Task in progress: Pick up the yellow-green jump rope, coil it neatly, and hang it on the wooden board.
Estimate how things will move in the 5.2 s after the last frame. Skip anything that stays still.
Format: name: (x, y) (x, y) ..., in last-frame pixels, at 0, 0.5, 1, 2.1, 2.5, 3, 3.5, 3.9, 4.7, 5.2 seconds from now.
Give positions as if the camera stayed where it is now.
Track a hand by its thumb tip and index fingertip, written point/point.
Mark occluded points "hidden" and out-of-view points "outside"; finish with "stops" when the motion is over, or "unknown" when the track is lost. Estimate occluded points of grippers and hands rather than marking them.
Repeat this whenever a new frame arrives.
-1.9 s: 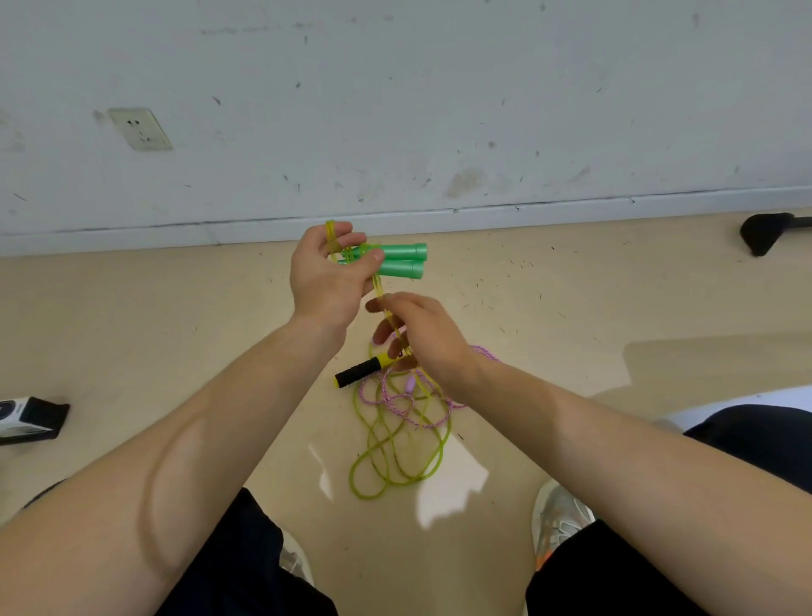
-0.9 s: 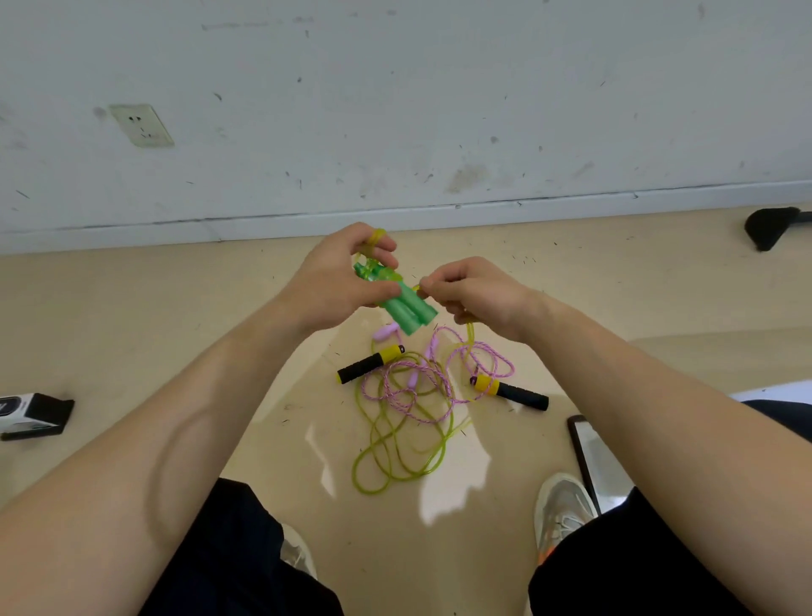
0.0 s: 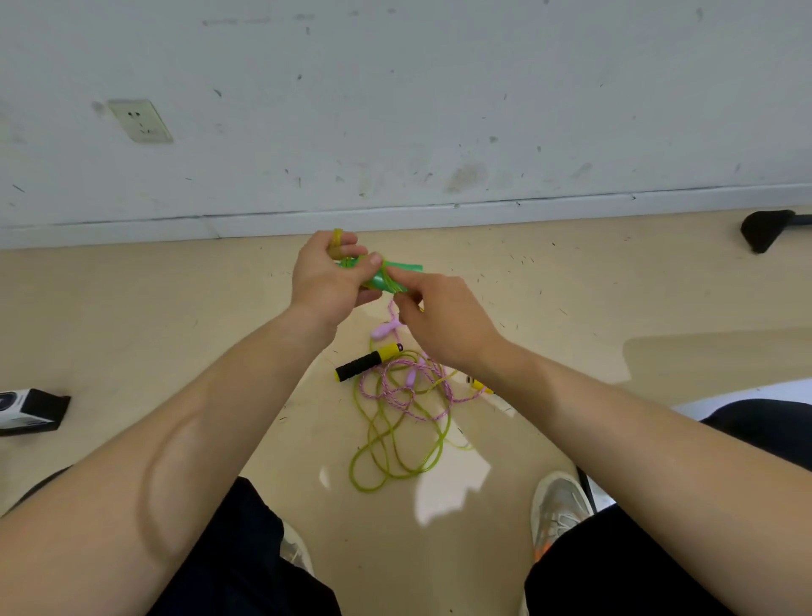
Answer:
yellow-green jump rope with green handles: (382, 274) (378, 267) (390, 282) (382, 269) (383, 270) (393, 274) (393, 301) (384, 280) (386, 278) (386, 269)
left hand: (377, 257)/(357, 244) (376, 254)/(349, 243) (393, 264)/(384, 248) (379, 262)/(352, 232) (398, 269)/(353, 251) (396, 262)/(384, 247) (404, 315)/(403, 260) (398, 286)/(379, 235) (389, 265)/(353, 262) (382, 255)/(373, 247)
right hand: (404, 288)/(377, 270) (393, 300)/(384, 306) (410, 298)/(441, 316) (395, 289)/(385, 308) (390, 294)/(382, 306) (389, 306)/(419, 336) (412, 292)/(428, 310) (409, 284)/(388, 283) (392, 300)/(374, 286) (404, 293)/(422, 321)

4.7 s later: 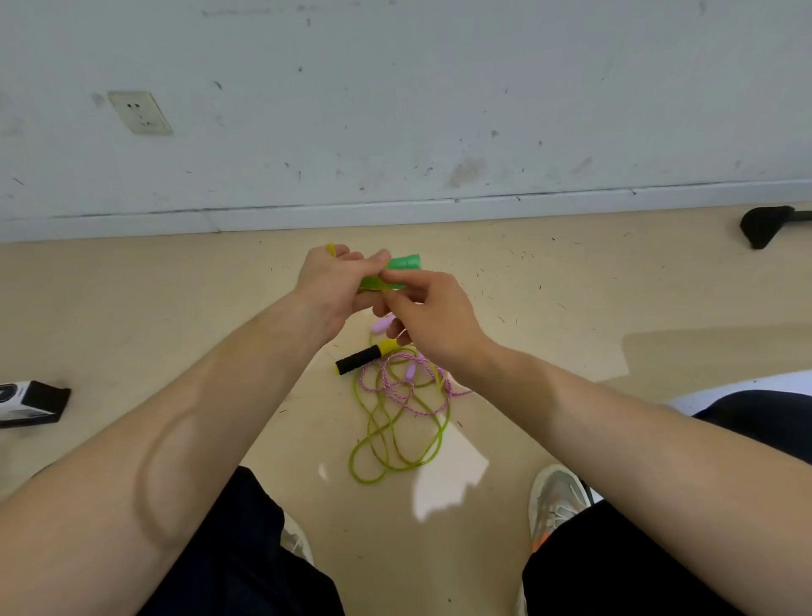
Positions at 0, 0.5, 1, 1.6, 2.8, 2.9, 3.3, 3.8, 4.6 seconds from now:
yellow-green jump rope with green handles: (387, 269) (387, 261) (395, 275) (384, 246) (393, 256) (391, 257) (384, 264) (379, 266) (399, 296)
left hand: (390, 256)/(354, 254) (384, 246)/(374, 238) (398, 276)/(385, 232) (386, 239)/(342, 210) (402, 263)/(364, 231) (402, 265)/(363, 231) (396, 273)/(353, 236) (388, 275)/(345, 236) (418, 303)/(383, 245)
right hand: (394, 291)/(375, 277) (405, 285)/(423, 312) (422, 267)/(417, 285) (400, 279)/(385, 301) (428, 281)/(420, 282) (426, 282)/(417, 282) (422, 292)/(410, 291) (418, 294)/(408, 299) (417, 287)/(404, 291)

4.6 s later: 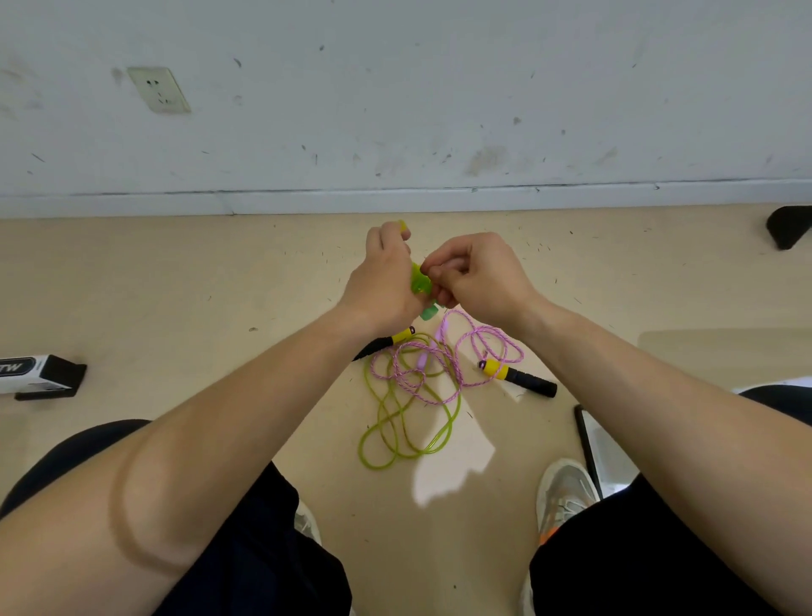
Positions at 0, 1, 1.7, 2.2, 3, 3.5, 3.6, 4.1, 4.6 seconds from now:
yellow-green jump rope with green handles: (420, 282) (422, 267) (439, 264) (435, 265) (435, 285) (430, 294) (425, 303) (421, 298) (442, 272)
left hand: (439, 290)/(406, 230) (436, 287)/(421, 221) (401, 226)/(419, 225) (403, 223)/(421, 217) (401, 247)/(420, 242) (410, 255)/(406, 254) (416, 266)/(416, 264) (424, 267)/(427, 255) (420, 233)/(426, 233)
right hand: (439, 273)/(426, 276) (425, 239)/(424, 265) (439, 220)/(444, 204) (445, 228)/(436, 248) (437, 247)/(447, 277) (433, 244)/(434, 267) (419, 230)/(417, 249) (437, 249)/(427, 254) (455, 249)/(452, 259)

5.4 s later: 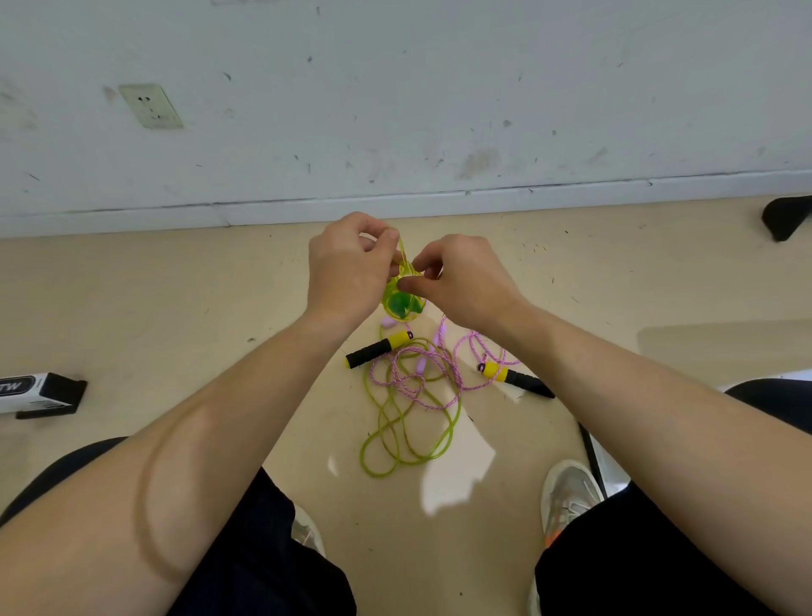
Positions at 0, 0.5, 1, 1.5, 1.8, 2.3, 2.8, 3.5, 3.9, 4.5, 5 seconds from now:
yellow-green jump rope with green handles: (403, 296) (412, 304) (391, 264) (363, 105) outside hidden hidden hidden hidden hidden hidden
left hand: (389, 231)/(394, 236) (387, 234)/(391, 244) (382, 193)/(378, 201) (355, 55)/(355, 32) outside unknown
right hand: (399, 278)/(413, 275) (418, 272)/(411, 272) (393, 241)/(398, 253) (363, 59)/(352, 70) outside unknown

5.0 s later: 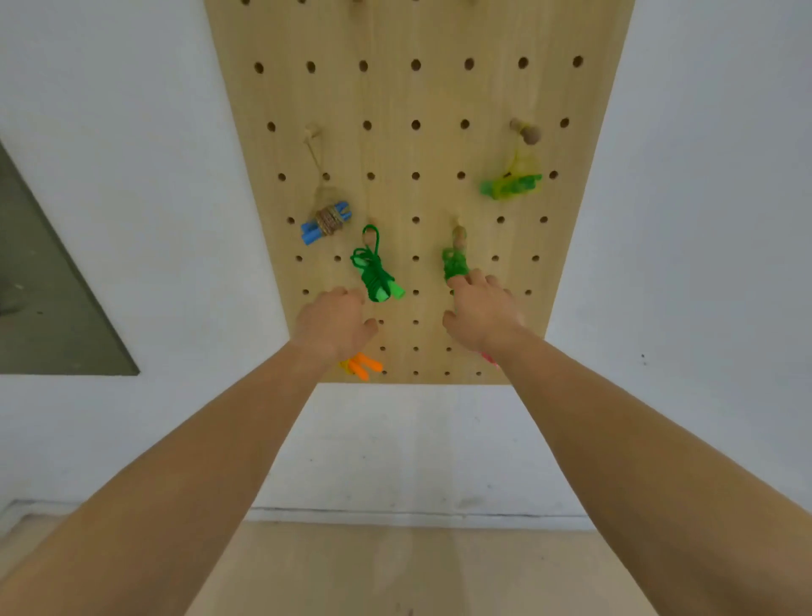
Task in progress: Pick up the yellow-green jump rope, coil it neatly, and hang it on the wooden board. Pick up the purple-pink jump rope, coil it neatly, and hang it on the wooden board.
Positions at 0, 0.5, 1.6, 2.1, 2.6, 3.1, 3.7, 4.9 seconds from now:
left hand: (373, 318)/(359, 303) (380, 489)/(371, 471) outside outside outside outside outside outside
right hand: (452, 313)/(454, 283) (424, 482)/(427, 459) outside outside outside outside outside outside

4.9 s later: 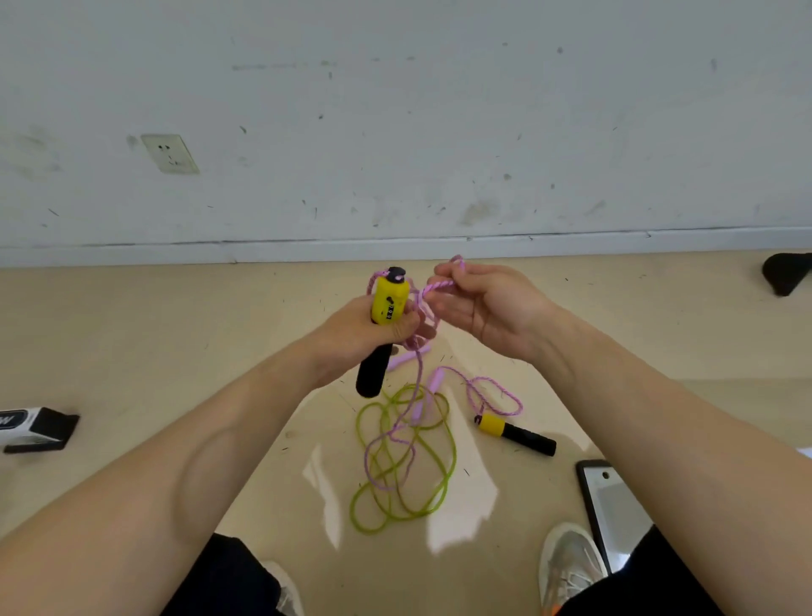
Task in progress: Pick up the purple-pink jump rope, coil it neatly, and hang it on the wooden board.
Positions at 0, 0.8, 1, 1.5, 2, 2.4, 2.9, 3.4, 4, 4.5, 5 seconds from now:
purple-pink jump rope with black-and-yellow handles: (412, 323) (382, 291) (352, 291) (421, 332) (415, 345) (380, 339) (401, 330) (372, 286) (423, 343) (417, 321) (421, 345)
left hand: (422, 317)/(423, 329) (373, 229)/(369, 250) (340, 231)/(332, 243) (419, 316)/(412, 330) (411, 342)/(404, 348) (348, 333)/(353, 344) (397, 303)/(388, 308) (359, 245)/(351, 251) (427, 314)/(434, 328) (422, 297)/(419, 291) (423, 301)/(416, 318)
right hand: (450, 269)/(436, 272) (408, 398)/(393, 396) (430, 391)/(432, 406) (424, 303)/(414, 319) (470, 266)/(463, 282) (491, 281)/(466, 299) (486, 297)/(478, 316) (443, 411)/(443, 425) (463, 255)/(450, 263) (482, 245)/(469, 254) (500, 278)/(480, 292)

